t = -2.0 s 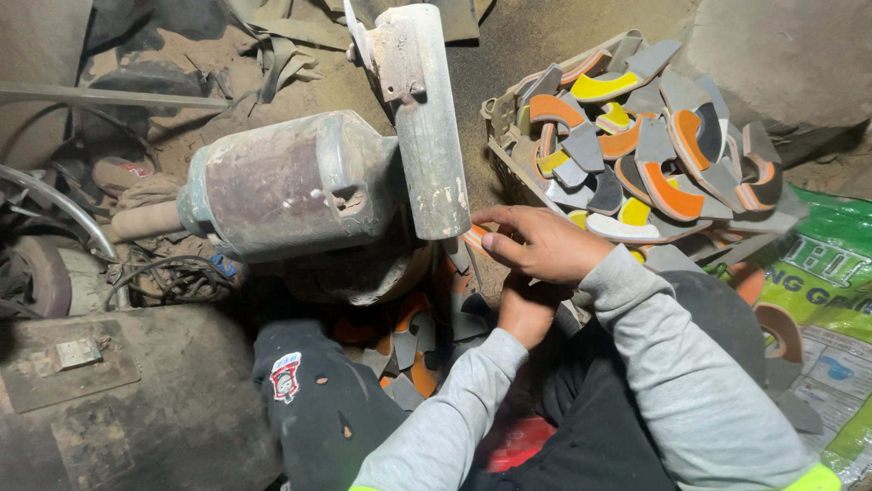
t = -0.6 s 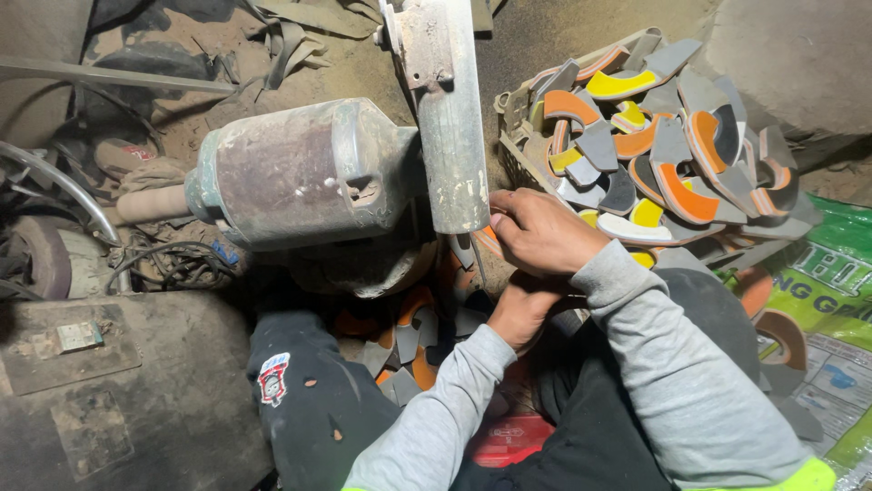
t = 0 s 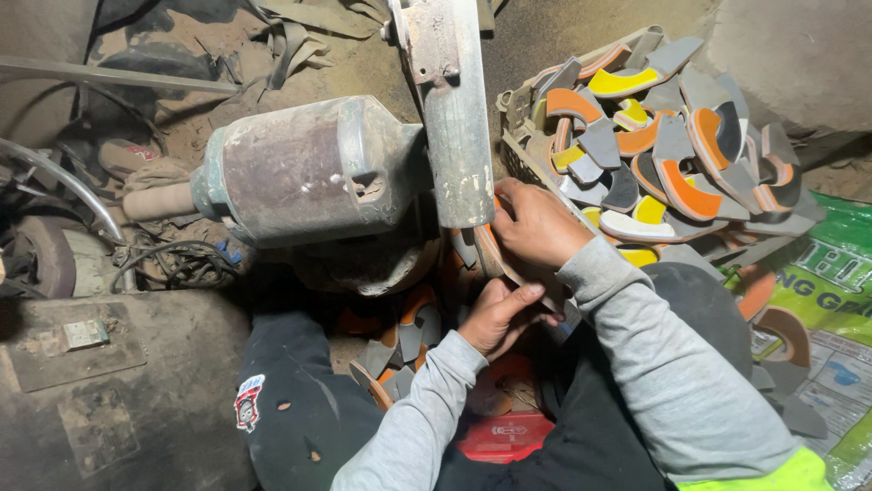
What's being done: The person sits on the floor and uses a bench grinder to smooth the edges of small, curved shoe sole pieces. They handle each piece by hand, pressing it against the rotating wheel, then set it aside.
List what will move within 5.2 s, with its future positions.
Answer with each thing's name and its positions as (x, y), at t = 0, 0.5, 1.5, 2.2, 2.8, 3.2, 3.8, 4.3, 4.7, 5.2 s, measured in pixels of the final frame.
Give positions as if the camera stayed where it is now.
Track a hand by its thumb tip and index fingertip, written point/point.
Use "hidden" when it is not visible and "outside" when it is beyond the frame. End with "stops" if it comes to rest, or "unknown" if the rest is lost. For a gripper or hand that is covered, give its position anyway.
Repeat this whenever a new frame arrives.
curved orange and gray sole piece: (496, 259) (494, 254) (493, 238) (495, 250) (507, 244) (558, 259) (505, 240) (528, 258) (514, 265) (495, 247)
left hand: (537, 288)/(554, 294) (512, 275)/(526, 291) (491, 249)/(510, 258) (509, 280)/(525, 287) (587, 289)/(581, 268) (598, 301)/(561, 280) (595, 290)/(578, 264) (579, 293)/(577, 268) (549, 294)/(559, 281) (502, 272)/(521, 277)
right hand: (491, 206)/(494, 190) (487, 196)/(500, 184) (493, 187)/(510, 170) (493, 208)/(501, 184) (507, 228)/(486, 207) (537, 223)/(511, 224) (508, 235)/(486, 218) (494, 226)/(488, 207) (498, 210)/(493, 199) (495, 198)/(500, 197)

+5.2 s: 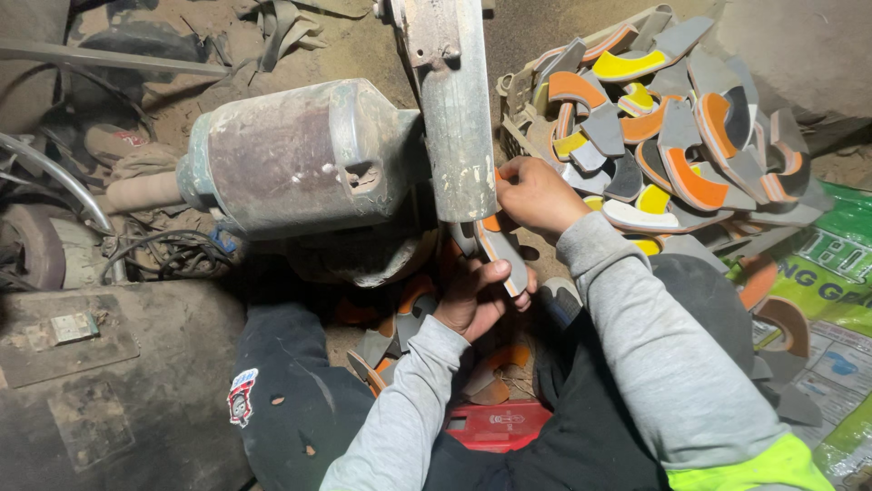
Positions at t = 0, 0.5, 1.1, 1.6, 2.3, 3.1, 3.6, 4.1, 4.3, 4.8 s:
curved orange and gray sole piece: (495, 239) (493, 230) (502, 259) (555, 265) (525, 244) (499, 226) (499, 227) (490, 238) (489, 235) (488, 220)
left hand: (502, 266)/(521, 270) (491, 246)/(513, 246) (532, 292)/(548, 293) (571, 311)/(537, 281) (582, 298)/(596, 276) (582, 278)/(590, 251) (565, 278)/(571, 246) (536, 282)/(542, 252) (521, 279)/(528, 250) (503, 260)/(506, 233)
right hand: (495, 187)/(500, 187) (488, 168)/(502, 187) (494, 199)/(495, 184) (547, 236)/(515, 227) (524, 242)/(540, 209) (508, 228)/(506, 196) (503, 224)/(505, 188) (496, 211)/(511, 187) (494, 201)/(514, 183) (493, 178)/(512, 163)

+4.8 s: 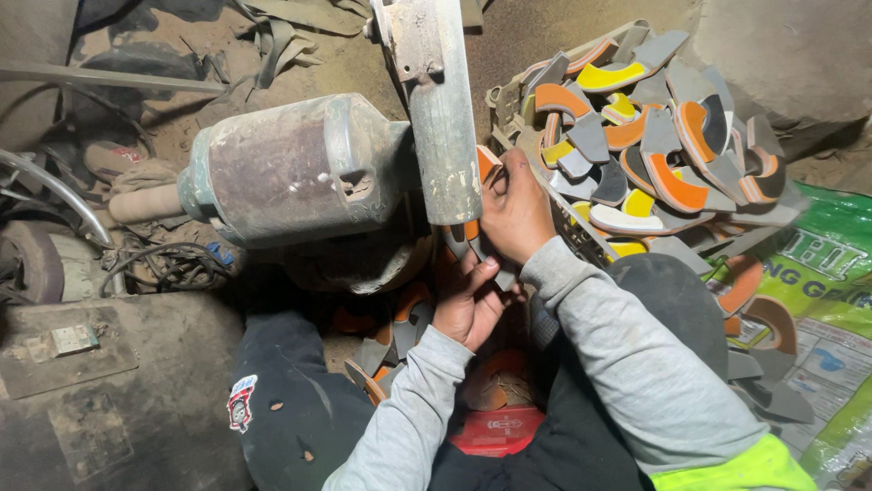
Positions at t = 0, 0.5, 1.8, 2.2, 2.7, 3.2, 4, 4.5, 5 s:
curved orange and gray sole piece: (478, 225) (482, 219) (511, 270) (497, 246) (487, 235) (486, 235) (482, 217) (480, 220) (527, 284)
left hand: (493, 263)/(496, 237) (488, 246)/(486, 232) (546, 305)/(543, 300) (578, 278)/(588, 264) (571, 246)/(593, 236) (570, 274)/(580, 258) (492, 250)/(502, 235) (504, 244)/(502, 249) (587, 298)/(589, 301)
right hand: (481, 184)/(500, 170) (476, 167)/(498, 153) (522, 248)/(517, 235) (506, 238)/(500, 203) (502, 235)/(491, 199) (494, 220)/(496, 190) (486, 170)/(509, 160) (484, 169)/(505, 159) (508, 258)/(507, 249)

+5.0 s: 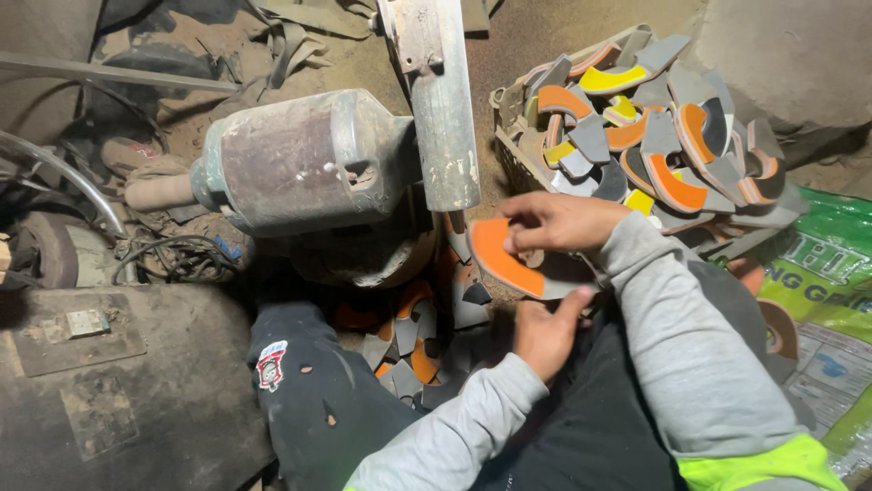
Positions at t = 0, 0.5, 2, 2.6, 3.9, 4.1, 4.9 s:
curved orange and gray sole piece: (525, 277) (513, 245) (484, 218) (481, 219) (518, 275) (511, 259) (489, 221)
left hand: (583, 292)/(586, 295) (534, 282)/(529, 280) (511, 249)/(524, 259) (496, 237)/(505, 253) (565, 303)/(564, 305) (549, 288)/(549, 280) (567, 242)/(597, 230)
right hand: (506, 250)/(506, 242) (531, 222)/(522, 214) (485, 179)/(509, 166) (482, 168)/(505, 156) (523, 251)/(517, 231) (521, 237)/(520, 217) (515, 219)/(495, 193)

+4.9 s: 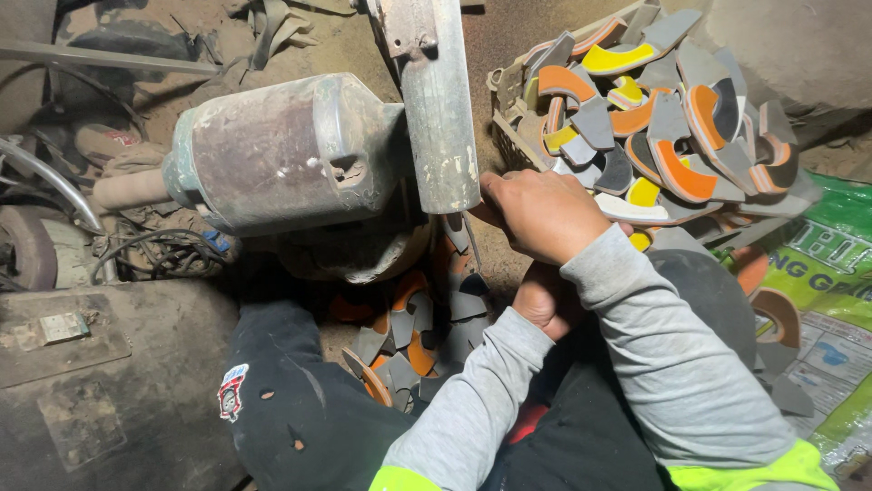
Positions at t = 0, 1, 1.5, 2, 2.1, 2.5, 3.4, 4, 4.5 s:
curved orange and gray sole piece: (488, 217) (477, 241) (478, 208) (530, 289) (530, 278) (494, 270) (519, 263) (481, 236) (470, 229)
left hand: (571, 239)/(603, 225) (521, 273)/(528, 249) (492, 232)/(489, 223) (591, 311)/(596, 294) (560, 318)/(561, 309) (496, 319)/(485, 315) (502, 311)/(482, 266) (472, 268)/(463, 257) (456, 267)/(456, 250)
right hand: (515, 215)/(494, 187) (487, 188)/(499, 166) (482, 152)/(501, 134) (517, 260)/(507, 235) (541, 256)/(526, 227) (541, 267)/(537, 242) (543, 244)/(527, 205) (498, 224)/(498, 178) (490, 216)/(501, 159)

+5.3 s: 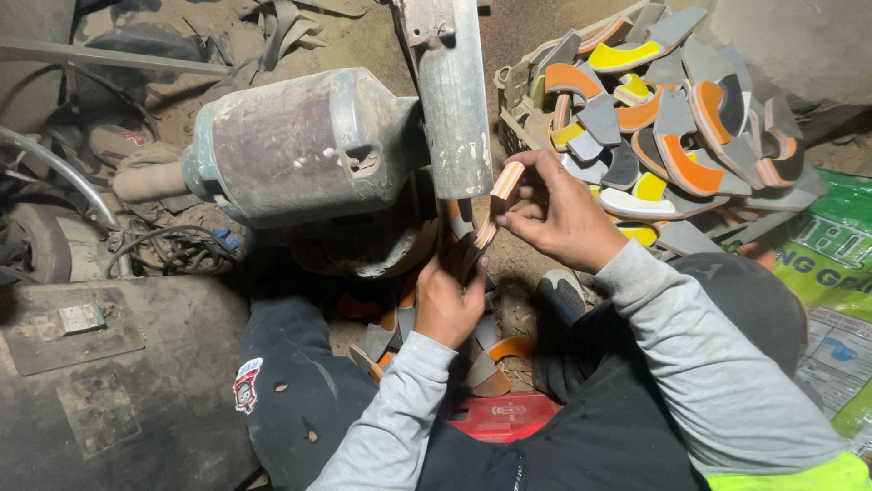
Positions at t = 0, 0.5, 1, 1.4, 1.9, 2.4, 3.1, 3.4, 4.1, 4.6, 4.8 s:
curved orange and gray sole piece: (485, 230) (481, 221) (482, 216) (480, 217) (473, 222) (463, 240) (480, 222) (480, 218) (469, 230) (464, 245) (465, 246)
left hand: (482, 263)/(478, 247) (471, 252)/(470, 233) (474, 246)/(469, 233) (474, 245)/(469, 232) (460, 249)/(456, 243) (429, 268)/(428, 271) (476, 264)/(475, 245) (476, 259)/(473, 241) (443, 260)/(436, 264) (441, 269)/(433, 273) (441, 270)/(439, 265)
right hand: (504, 219)/(509, 165) (503, 206)/(513, 154) (496, 202)/(509, 150) (493, 200)/(509, 150) (488, 207)/(507, 161) (477, 233)/(495, 202) (497, 204)/(508, 152) (492, 201)/(505, 150) (484, 207)/(500, 169) (478, 230)/(495, 201) (478, 233)/(495, 205)

